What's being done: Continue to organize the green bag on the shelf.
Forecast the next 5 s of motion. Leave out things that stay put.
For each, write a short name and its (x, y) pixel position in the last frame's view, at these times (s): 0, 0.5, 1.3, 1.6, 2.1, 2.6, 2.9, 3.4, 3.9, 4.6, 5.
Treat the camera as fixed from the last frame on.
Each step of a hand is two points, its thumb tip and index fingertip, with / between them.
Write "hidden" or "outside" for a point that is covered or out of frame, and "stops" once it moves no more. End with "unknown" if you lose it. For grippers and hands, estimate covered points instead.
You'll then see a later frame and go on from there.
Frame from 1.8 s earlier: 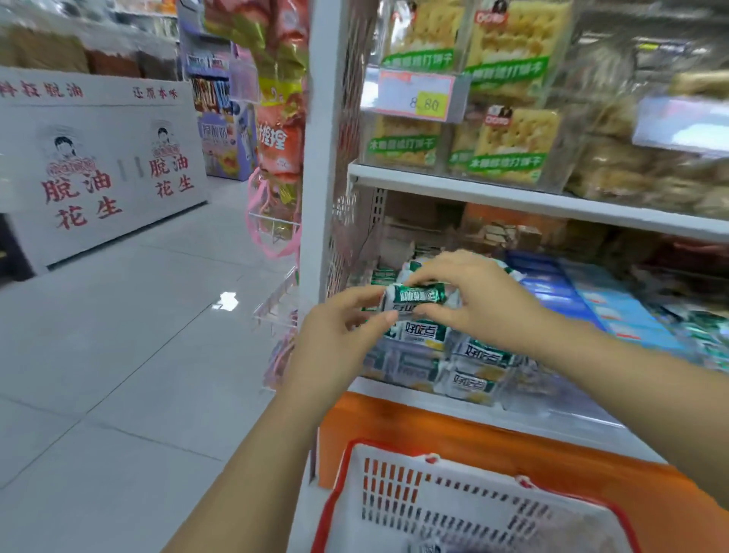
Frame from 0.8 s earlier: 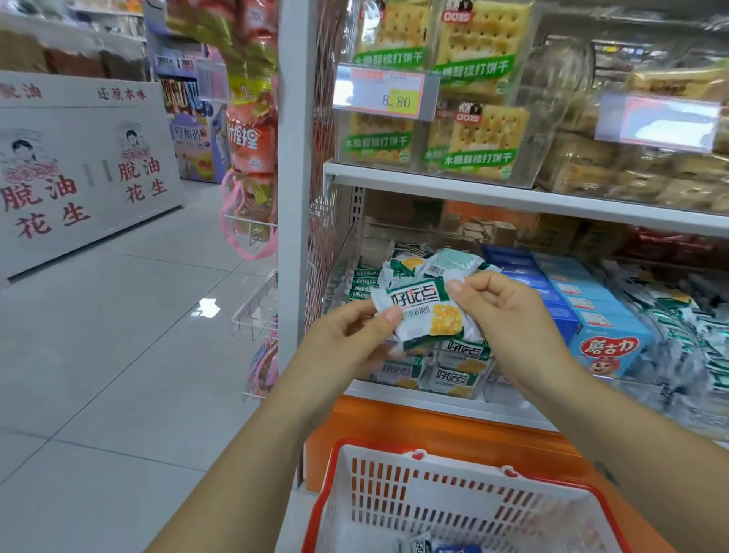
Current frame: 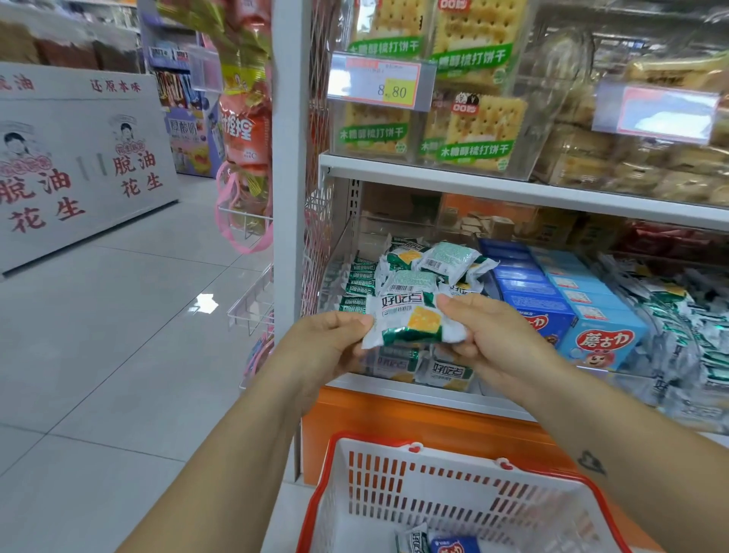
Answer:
green and white cracker packet: (412, 319) (399, 313) (400, 334) (427, 298) (452, 258) (460, 267) stops
green and white cracker packet: hidden hidden hidden hidden (353, 311) (353, 311) (356, 318) (355, 273) (356, 282) (363, 286) (378, 300)
left hand: (368, 321)/(374, 329) (382, 307)/(363, 288) (391, 315)/(384, 305) (383, 298)/(379, 280) (316, 288)/(318, 272) (313, 308)/(318, 291) (308, 309)/(314, 291) (311, 293)/(310, 270) (342, 285)/(349, 269) (345, 287)/(352, 274) (358, 299)/(362, 287)
right hand: (435, 298)/(431, 308) (420, 323)/(430, 327) (403, 366)/(408, 332) (436, 320)/(438, 295) (457, 273)/(456, 253) (351, 306)/(342, 297) (336, 316)/(340, 313) (349, 259)/(348, 260) (372, 296)/(371, 263) (395, 265)/(388, 263) (392, 296)/(401, 244)

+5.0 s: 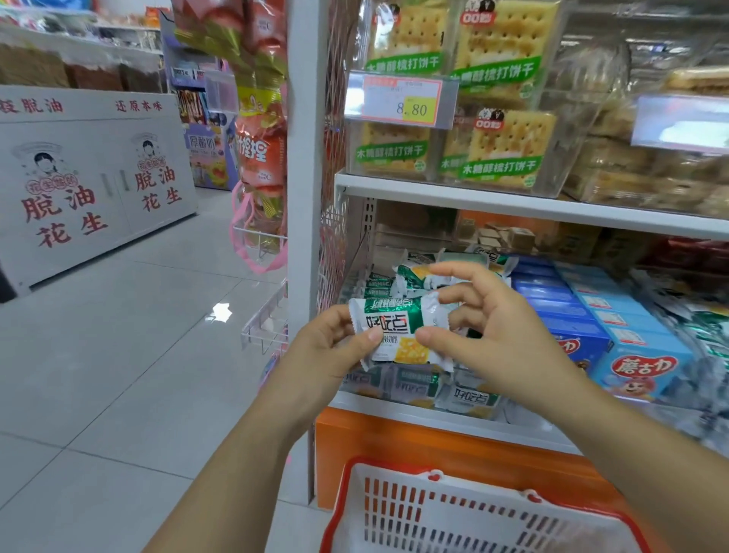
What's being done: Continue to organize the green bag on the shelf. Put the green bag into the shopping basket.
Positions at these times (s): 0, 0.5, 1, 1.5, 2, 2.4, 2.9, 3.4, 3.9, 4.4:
green and white cracker packet: (399, 331) outside outside outside hidden hidden hidden hidden hidden hidden
green and white cracker packet: hidden (373, 338) (373, 338) (373, 338) (373, 338) (375, 346) (381, 292) (396, 358) (391, 339) (394, 348)
left hand: (377, 328)/(381, 314) (383, 490)/(377, 464) (380, 520)/(369, 482) (356, 377)/(360, 358) (333, 364)/(338, 329) (330, 352)/(329, 320) (329, 323)/(328, 293) (376, 347)/(391, 343) (371, 348)/(378, 328) (372, 329)/(380, 331)
right hand: (414, 328)/(425, 273) outside/(484, 523) outside (485, 424)/(470, 406) (356, 333)/(349, 321) (351, 346)/(350, 345) (382, 270)/(379, 274) (407, 332)/(398, 312) (414, 345)/(416, 330) (418, 336)/(429, 332)

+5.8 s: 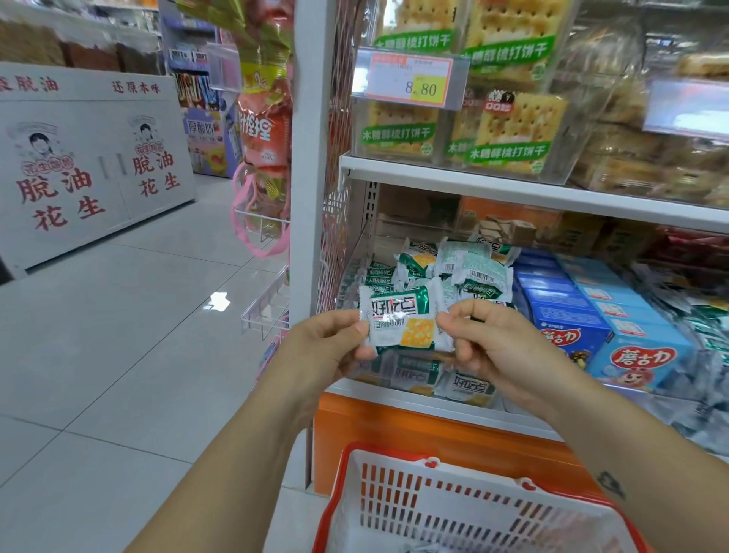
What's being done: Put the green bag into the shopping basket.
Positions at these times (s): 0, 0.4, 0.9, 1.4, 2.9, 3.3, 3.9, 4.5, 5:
green and white cracker packet: (403, 318) (404, 337) (408, 332) (441, 327) (490, 259) stops
green and white cracker packet: hidden hidden hidden hidden (360, 354) (357, 347) (376, 309) (384, 306) (390, 314)
left hand: (364, 323)/(370, 317) (381, 319)/(368, 300) (392, 317)/(380, 306) (443, 316)/(440, 315) (326, 329)/(333, 306) (324, 331)/(329, 306) (370, 304)/(377, 279) (343, 284)/(349, 290) (349, 300)/(361, 299)
right hand: (432, 316)/(436, 325) (430, 328)/(439, 328) (415, 357)/(425, 315) (439, 348)/(457, 287) (346, 356)/(340, 318) (344, 367)/(350, 336) (358, 328)/(369, 297) (404, 308)/(411, 289) (414, 285)/(424, 316)

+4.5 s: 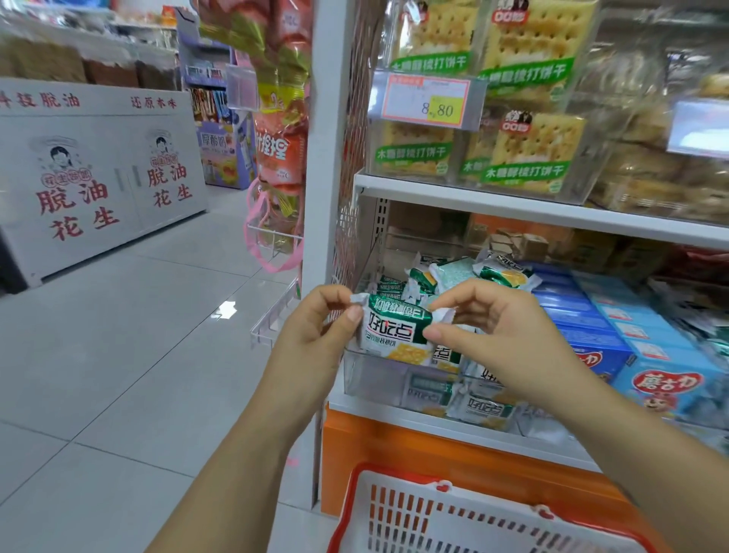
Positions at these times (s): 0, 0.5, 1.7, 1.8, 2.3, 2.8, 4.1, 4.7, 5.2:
green and white cracker packet: (505, 274) (505, 274) (505, 274) (505, 274) (505, 274) (505, 274) (493, 285) (502, 269) (502, 269)
green and white cracker packet: (399, 328) (404, 336) (406, 330) (405, 340) (410, 331) (426, 350) (386, 334) (407, 345) (389, 325)
left hand: (357, 305)/(363, 311) (362, 319)/(374, 319) (368, 322)/(377, 327) (364, 309)/(379, 334) (402, 341)/(376, 305) (414, 332)/(397, 316) (381, 333)/(387, 324) (403, 341)/(395, 319) (373, 317)/(361, 270)
right hand: (419, 331)/(427, 312) (430, 308)/(440, 338) (445, 299)/(438, 333) (446, 302)/(439, 337) (436, 342)/(444, 339) (438, 370)/(427, 343) (502, 299)/(507, 269) (413, 354)/(408, 305) (382, 336)/(370, 299)

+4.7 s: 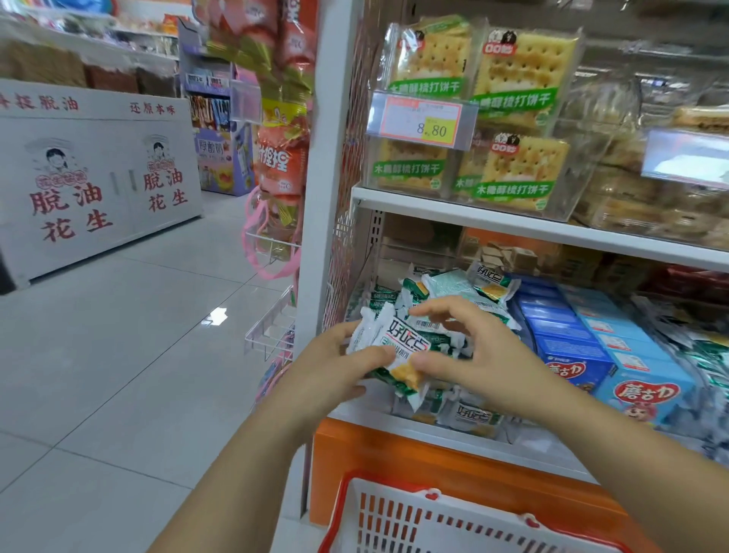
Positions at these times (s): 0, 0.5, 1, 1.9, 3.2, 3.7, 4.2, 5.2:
green and white cracker packet: (399, 351) (379, 332) (375, 326) (362, 378) stops
green and white cracker packet: hidden hidden hidden hidden (360, 312) (404, 337) (431, 341) (446, 347)
left hand: (395, 347)/(388, 326) (367, 323)/(356, 278) (335, 340)/(330, 321) (335, 340)/(335, 328) (357, 320)/(347, 283) (383, 336)/(389, 321) (396, 334)/(385, 342) (388, 325)/(400, 345)
right hand: (405, 359)/(400, 312) (375, 342)/(364, 307) (376, 347)/(379, 302) (362, 377)/(355, 358) (381, 301)/(377, 299) (424, 343)/(434, 336) (440, 342)/(449, 337) (466, 322)/(458, 344)

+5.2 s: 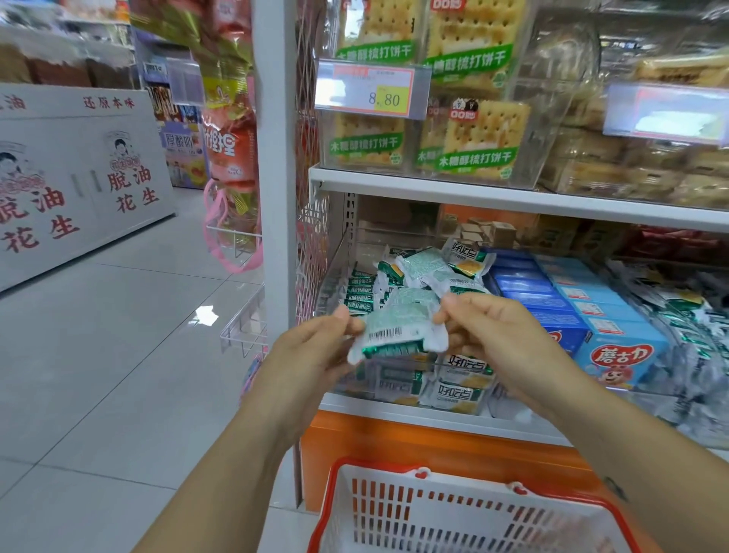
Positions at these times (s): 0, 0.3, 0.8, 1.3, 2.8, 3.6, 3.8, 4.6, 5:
green and white cracker packet: (399, 331) (396, 331) (391, 337) (396, 334) (339, 335) (335, 333) (335, 333) hidden hidden
green and white cracker packet: hidden hidden hidden hidden hidden (345, 299) (346, 302) (364, 304) (370, 311)
left hand: (355, 311)/(370, 330) (370, 330)/(348, 288) (377, 331)/(362, 307) (378, 337)/(379, 324) (309, 330)/(310, 312) (303, 316)/(306, 294) (346, 310)/(338, 271) (342, 310)/(345, 296) (348, 314)/(349, 323)
right hand: (436, 301)/(428, 324) (423, 333)/(429, 327) (402, 375)/(391, 342) (408, 325)/(410, 315) (353, 323)/(342, 324) (343, 286)/(338, 281) (345, 293)/(338, 291) (395, 310)/(405, 307) (390, 309)/(395, 319)

